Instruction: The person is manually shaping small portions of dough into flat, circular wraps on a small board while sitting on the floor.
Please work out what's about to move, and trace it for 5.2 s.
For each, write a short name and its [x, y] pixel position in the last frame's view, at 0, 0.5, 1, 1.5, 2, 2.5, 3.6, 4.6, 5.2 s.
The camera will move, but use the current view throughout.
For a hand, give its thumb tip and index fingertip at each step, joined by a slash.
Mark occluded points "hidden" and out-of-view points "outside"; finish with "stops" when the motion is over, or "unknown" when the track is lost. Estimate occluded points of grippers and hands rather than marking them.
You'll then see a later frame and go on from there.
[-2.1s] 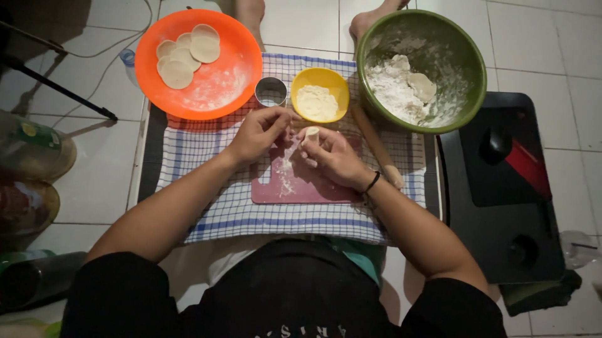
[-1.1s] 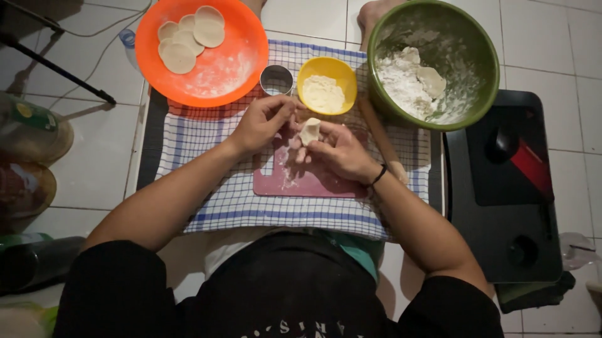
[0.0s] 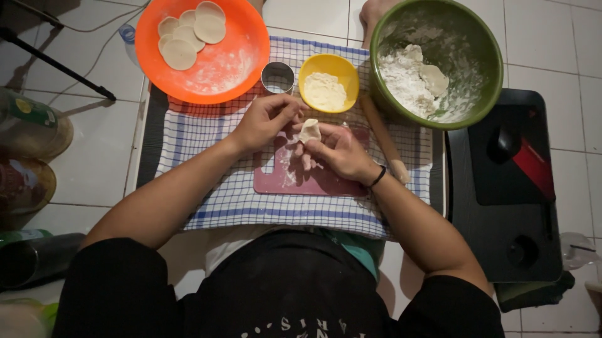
right hand: [306, 141]/[294, 132] [314, 129]/[303, 124] [319, 128]/[309, 132] [320, 122]/[301, 118] [314, 135]/[300, 127] [317, 129]/[306, 107] [311, 140]/[306, 117] [306, 134]/[300, 128] [315, 127]/[305, 127]

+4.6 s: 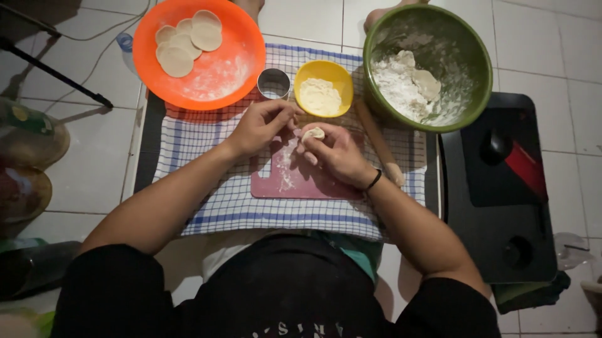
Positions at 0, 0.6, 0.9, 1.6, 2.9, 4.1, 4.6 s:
right hand: [302, 139]/[296, 132] [310, 131]/[301, 131] [316, 124]/[298, 117] [310, 136]/[302, 132] [300, 147]/[296, 135] [306, 139]/[297, 134] [302, 146]/[300, 116]

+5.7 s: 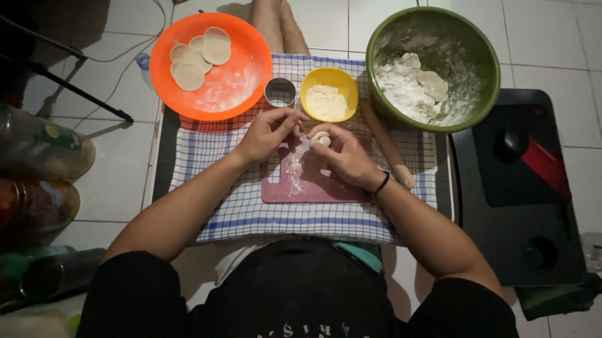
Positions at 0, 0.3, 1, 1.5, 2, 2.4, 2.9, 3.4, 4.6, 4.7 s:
right hand: [311, 145]/[306, 133] [320, 136]/[311, 141] [316, 143]/[304, 138] [320, 137]/[303, 135] [308, 148]/[302, 136] [311, 146]/[301, 132] [313, 137]/[305, 141] [314, 140]/[301, 128] [312, 148]/[304, 136] [311, 147]/[303, 140]

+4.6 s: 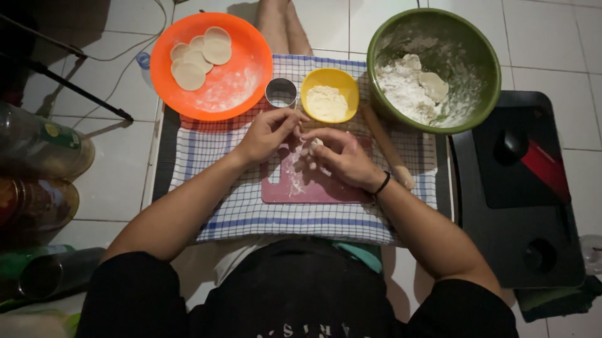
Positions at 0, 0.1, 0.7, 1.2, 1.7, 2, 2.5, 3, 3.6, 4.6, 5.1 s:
right hand: [313, 148]/[305, 137] [312, 148]/[304, 141] [306, 159]/[302, 134] [308, 151]/[300, 153] [310, 153]/[301, 121] [311, 146]/[302, 133] [313, 142]/[305, 135] [317, 136]/[301, 131] [312, 146]/[305, 128] [304, 155]/[303, 134] [317, 143]/[306, 143]

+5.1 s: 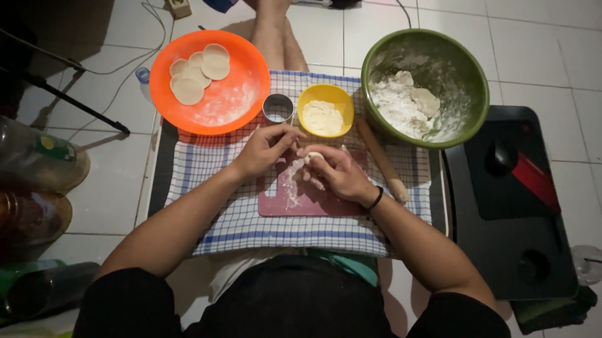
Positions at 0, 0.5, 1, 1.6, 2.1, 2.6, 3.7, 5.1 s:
right hand: [312, 157]/[302, 157] [313, 152]/[301, 146] [305, 165]/[300, 151] [308, 160]/[299, 148] [306, 161]/[299, 153] [307, 150]/[296, 145] [308, 156]/[298, 147] [304, 163]/[303, 129]

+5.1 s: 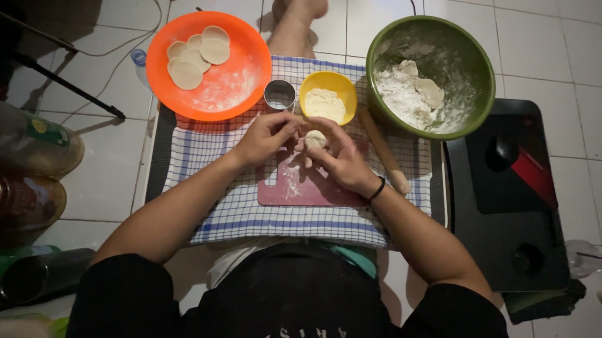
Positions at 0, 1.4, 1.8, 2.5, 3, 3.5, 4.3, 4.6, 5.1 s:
right hand: [307, 151]/[306, 117] [316, 141]/[305, 134] [309, 147]/[302, 136] [312, 139]/[299, 130] [310, 147]/[303, 139] [307, 153]/[302, 127] [305, 152]/[302, 124] [313, 144]/[305, 122] [321, 132]/[307, 125]

